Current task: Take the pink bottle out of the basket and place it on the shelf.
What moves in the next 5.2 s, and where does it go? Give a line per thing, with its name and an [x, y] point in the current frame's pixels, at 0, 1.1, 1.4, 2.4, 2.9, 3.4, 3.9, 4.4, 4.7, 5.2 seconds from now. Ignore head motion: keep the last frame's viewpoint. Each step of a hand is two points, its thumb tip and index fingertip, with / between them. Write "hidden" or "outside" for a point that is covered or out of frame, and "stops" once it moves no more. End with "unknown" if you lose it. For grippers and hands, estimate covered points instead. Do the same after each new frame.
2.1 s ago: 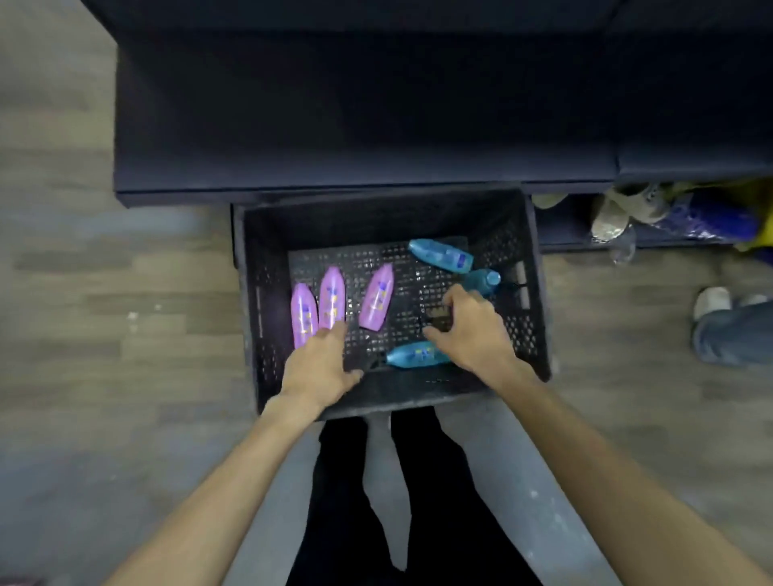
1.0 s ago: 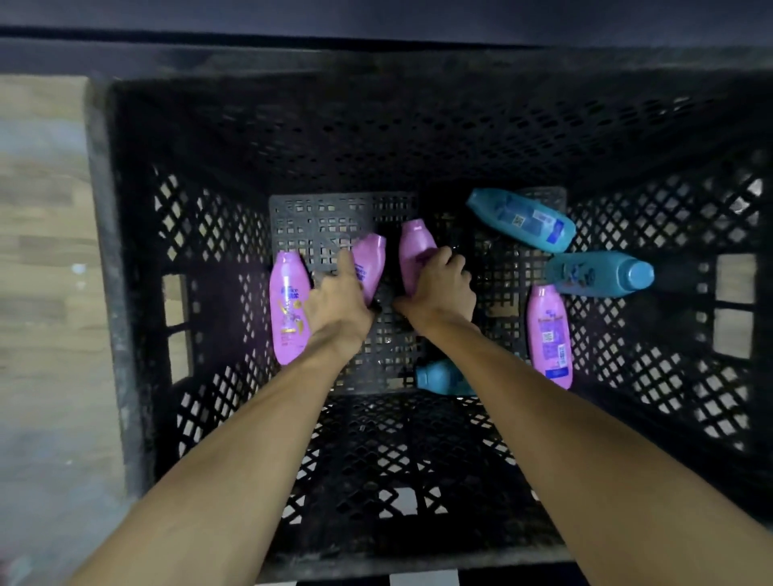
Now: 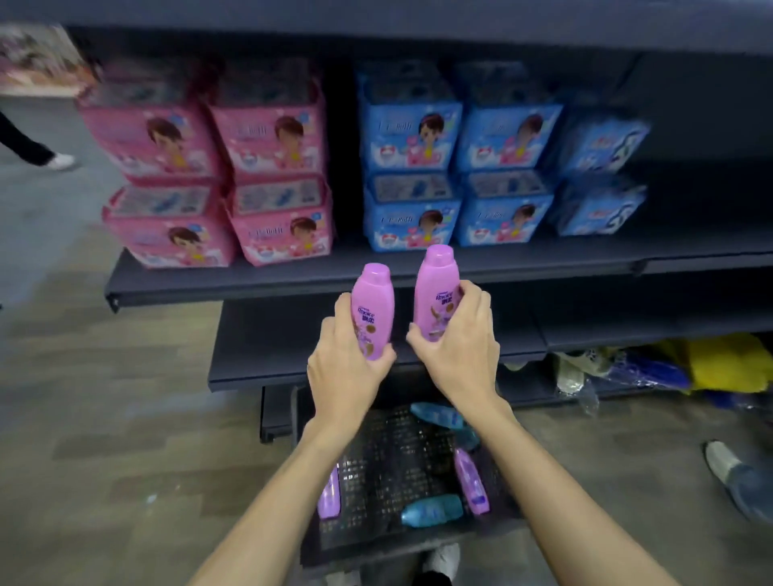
pink bottle: [372, 313] outside outside outside outside outside outside outside hidden hidden
pink bottle: [436, 294] outside outside outside outside outside outside outside stops
left hand: [390, 346]/[351, 295] outside outside outside outside outside outside outside outside outside
right hand: [411, 326]/[455, 288] outside outside outside outside outside outside outside outside outside

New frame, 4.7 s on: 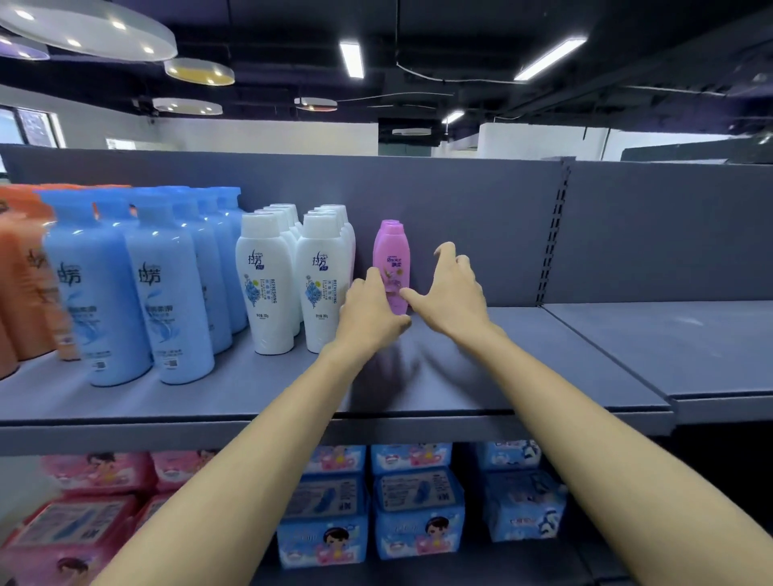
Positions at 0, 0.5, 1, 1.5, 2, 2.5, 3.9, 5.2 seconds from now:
left hand: [408, 320]/[387, 292] [310, 442]/[296, 392] outside outside outside outside outside outside
right hand: [402, 290]/[437, 263] [320, 391]/[356, 358] outside outside outside outside outside outside

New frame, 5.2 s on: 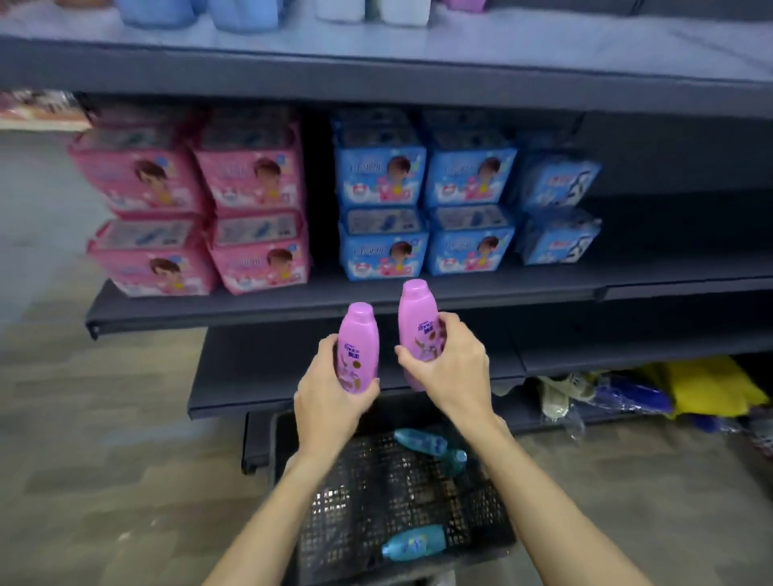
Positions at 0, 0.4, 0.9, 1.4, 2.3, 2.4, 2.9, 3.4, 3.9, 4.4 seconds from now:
pink bottle: [358, 349] [374, 175] outside outside outside outside outside outside stops
pink bottle: [419, 332] [475, 154] outside outside outside outside outside outside outside outside
left hand: [380, 384]/[348, 343] [408, 236]/[357, 162] outside outside outside outside outside outside outside outside
right hand: [398, 350]/[431, 323] [436, 171]/[491, 149] outside outside outside outside outside outside outside outside

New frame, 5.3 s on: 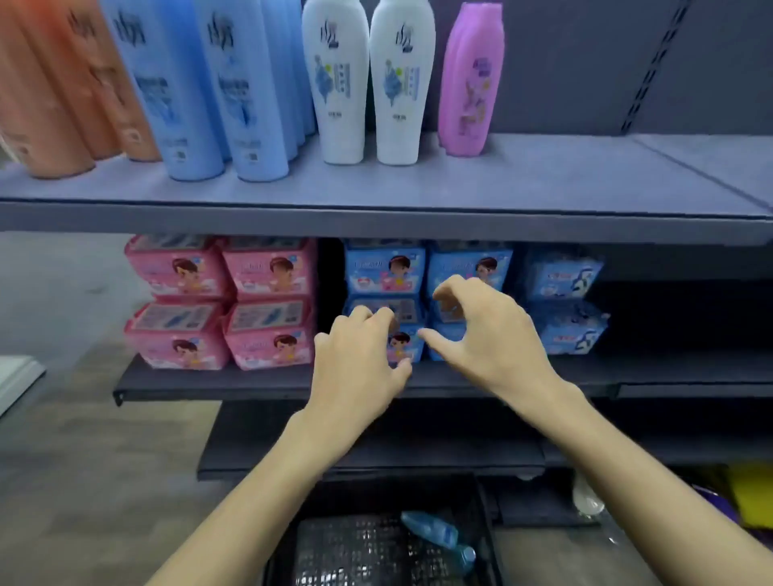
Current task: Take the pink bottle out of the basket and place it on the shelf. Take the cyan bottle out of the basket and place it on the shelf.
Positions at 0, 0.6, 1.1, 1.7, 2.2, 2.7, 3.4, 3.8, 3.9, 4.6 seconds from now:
cyan bottle: [430, 528] [430, 528] [430, 528] [417, 521] [417, 523] [405, 527] [398, 489] [411, 421] [422, 403] [609, 98]
cyan bottle: hidden outside outside outside outside outside [351, 504] [354, 426] [358, 406] [477, 171]
left hand: [414, 353]/[395, 324] outside/[382, 567] outside outside outside outside [358, 531]/[340, 494] [369, 456]/[344, 415] [377, 438]/[350, 395] [514, 207]/[465, 143]
right hand: [418, 333]/[438, 305] [442, 565]/[453, 541] outside/[429, 556] [436, 537]/[431, 512] [434, 540]/[431, 513] [413, 551]/[418, 519] [394, 518]/[408, 487] [396, 451]/[423, 411] [400, 434]/[431, 392] [569, 145]/[625, 81]

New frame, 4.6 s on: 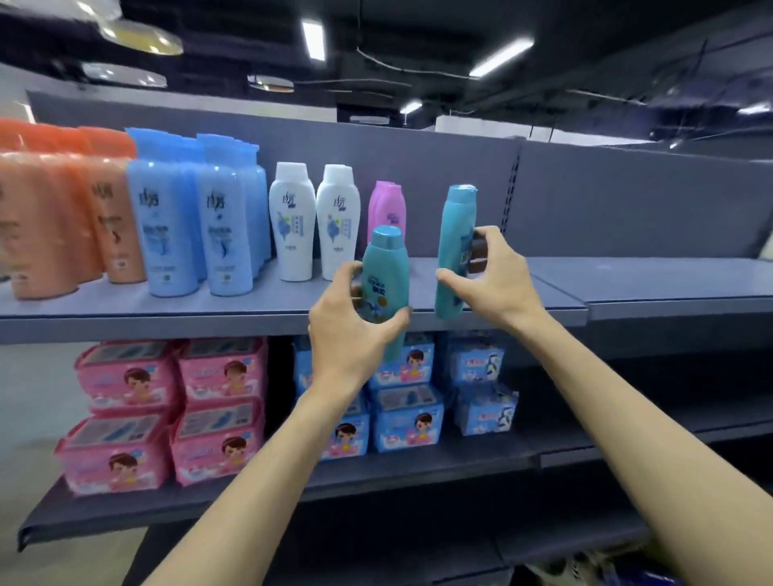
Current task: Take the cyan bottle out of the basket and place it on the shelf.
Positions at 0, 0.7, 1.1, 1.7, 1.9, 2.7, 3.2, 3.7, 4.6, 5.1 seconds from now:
cyan bottle: [455, 250] [482, 248] [490, 248] [488, 243] [485, 242] [429, 223] [421, 220] [425, 188] stops
cyan bottle: [385, 290] [435, 248] [433, 247] [401, 246] [402, 246] [398, 247] [398, 248] [401, 249] [417, 225] [419, 226]
left hand: [410, 310]/[377, 275] [461, 254]/[434, 233] [458, 254]/[427, 234] [423, 252]/[391, 229] [425, 252]/[393, 233] [428, 251]/[400, 229] [430, 251]/[402, 227] [434, 264]/[405, 251] [441, 242]/[416, 229] [442, 246]/[419, 231]
right hand: [439, 274]/[463, 242] [477, 259]/[484, 236] [493, 258]/[491, 244] [470, 256]/[505, 245] [469, 258]/[500, 244] [412, 237]/[440, 226] [406, 235]/[434, 223] [415, 240]/[441, 223] [457, 233]/[468, 217] [455, 228]/[463, 212]

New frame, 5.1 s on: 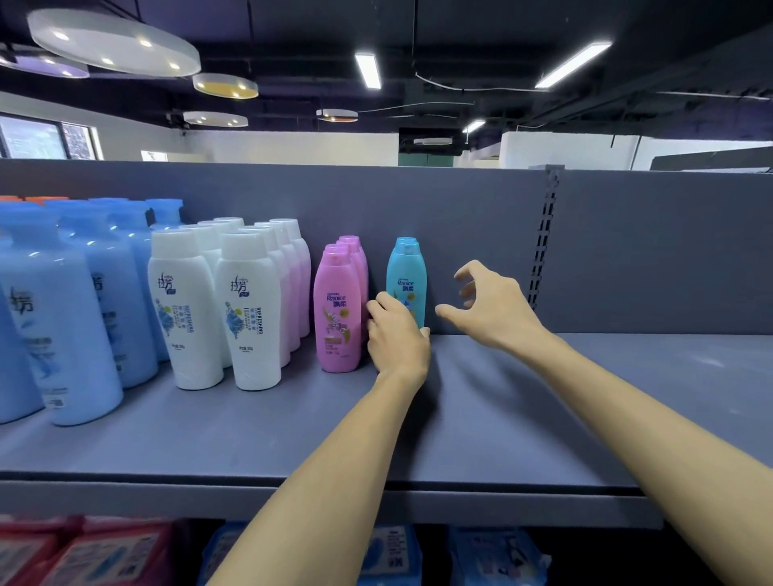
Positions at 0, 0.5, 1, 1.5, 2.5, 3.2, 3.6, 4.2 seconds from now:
cyan bottle: hidden hidden outside outside outside outside outside [299, 513]
left hand: [426, 327]/[392, 306] [388, 394]/[370, 358] outside outside outside outside outside outside/[287, 496]
right hand: [438, 307]/[456, 280] [417, 354]/[440, 317] outside outside outside outside outside [286, 527]/[319, 439]

